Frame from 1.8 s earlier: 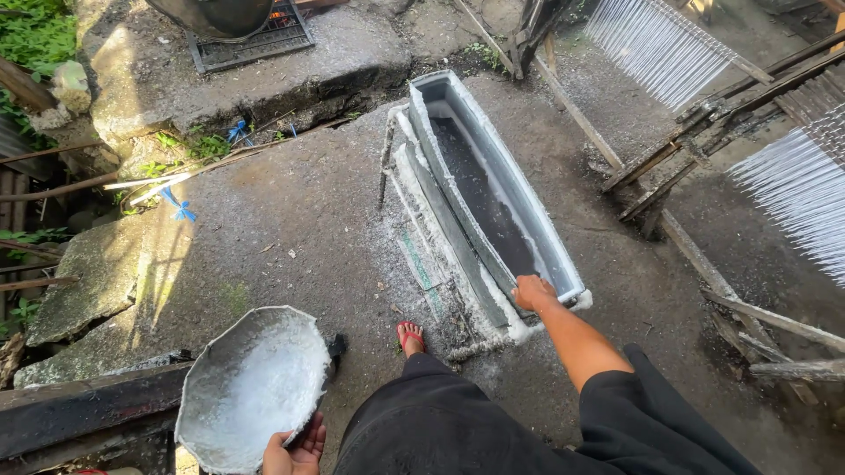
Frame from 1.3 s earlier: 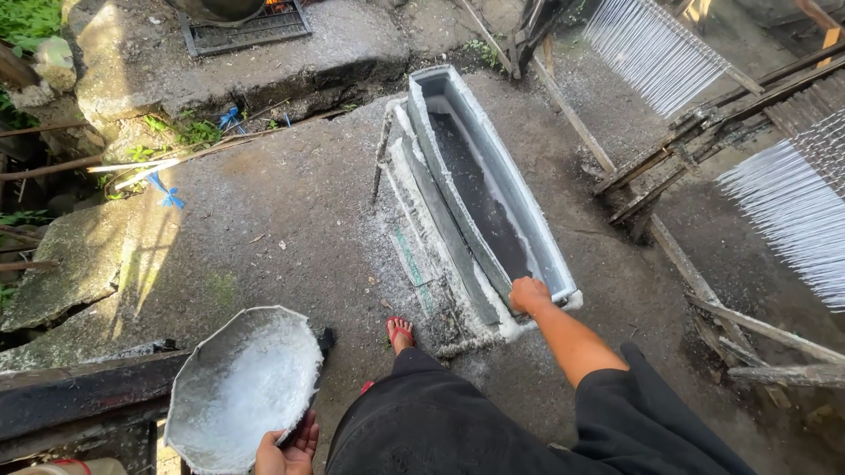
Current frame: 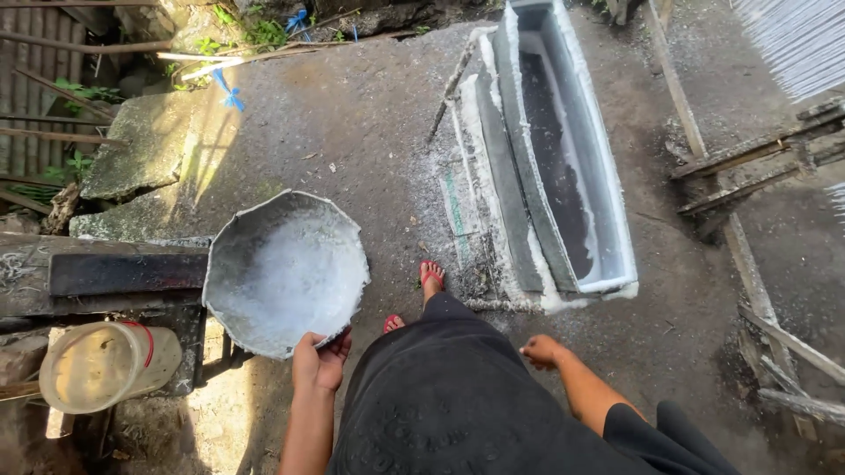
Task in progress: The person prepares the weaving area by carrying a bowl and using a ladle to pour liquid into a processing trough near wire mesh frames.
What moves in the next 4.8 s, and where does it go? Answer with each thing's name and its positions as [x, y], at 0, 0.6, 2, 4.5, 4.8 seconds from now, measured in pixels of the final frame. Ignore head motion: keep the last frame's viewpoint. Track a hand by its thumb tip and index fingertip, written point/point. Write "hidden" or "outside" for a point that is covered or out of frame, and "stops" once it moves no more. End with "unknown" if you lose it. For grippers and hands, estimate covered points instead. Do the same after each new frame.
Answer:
wax-coated metal bowl: [287, 273] [294, 273] [264, 9] outside outside
left hand: [325, 341]/[325, 337] [327, 320]/[335, 318] [292, 43]/[303, 57] outside outside
right hand: [519, 345]/[523, 352] [493, 265]/[488, 267] [434, 40]/[433, 48] outside outside

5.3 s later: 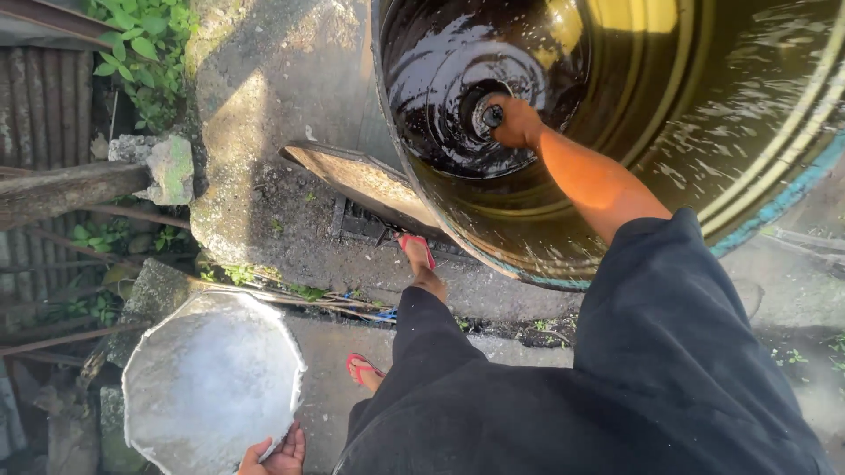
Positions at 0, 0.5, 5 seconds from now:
wax-coated metal bowl: [214, 383] [219, 385] outside
long-handled metal can ladle: [486, 111] [469, 96] hidden
left hand: [270, 438]/[273, 432] [271, 442]/[277, 433] outside
right hand: [500, 133]/[484, 108] [475, 134]/[464, 116] unknown

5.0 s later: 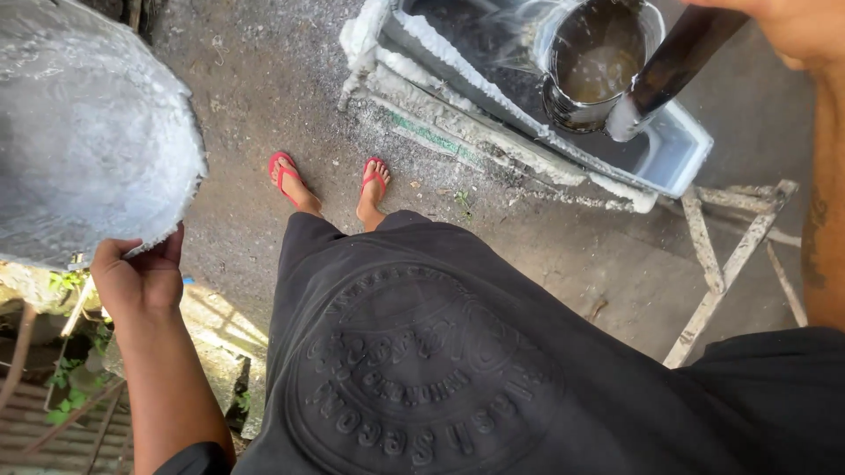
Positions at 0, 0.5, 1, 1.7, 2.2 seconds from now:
wax-coated metal bowl: [86, 139] [98, 145] [113, 153] [128, 108] outside
left hand: [139, 248]/[129, 225] [155, 256]/[143, 249] [158, 262]/[147, 247] [117, 229]/[116, 227] [176, 49]/[170, 15]

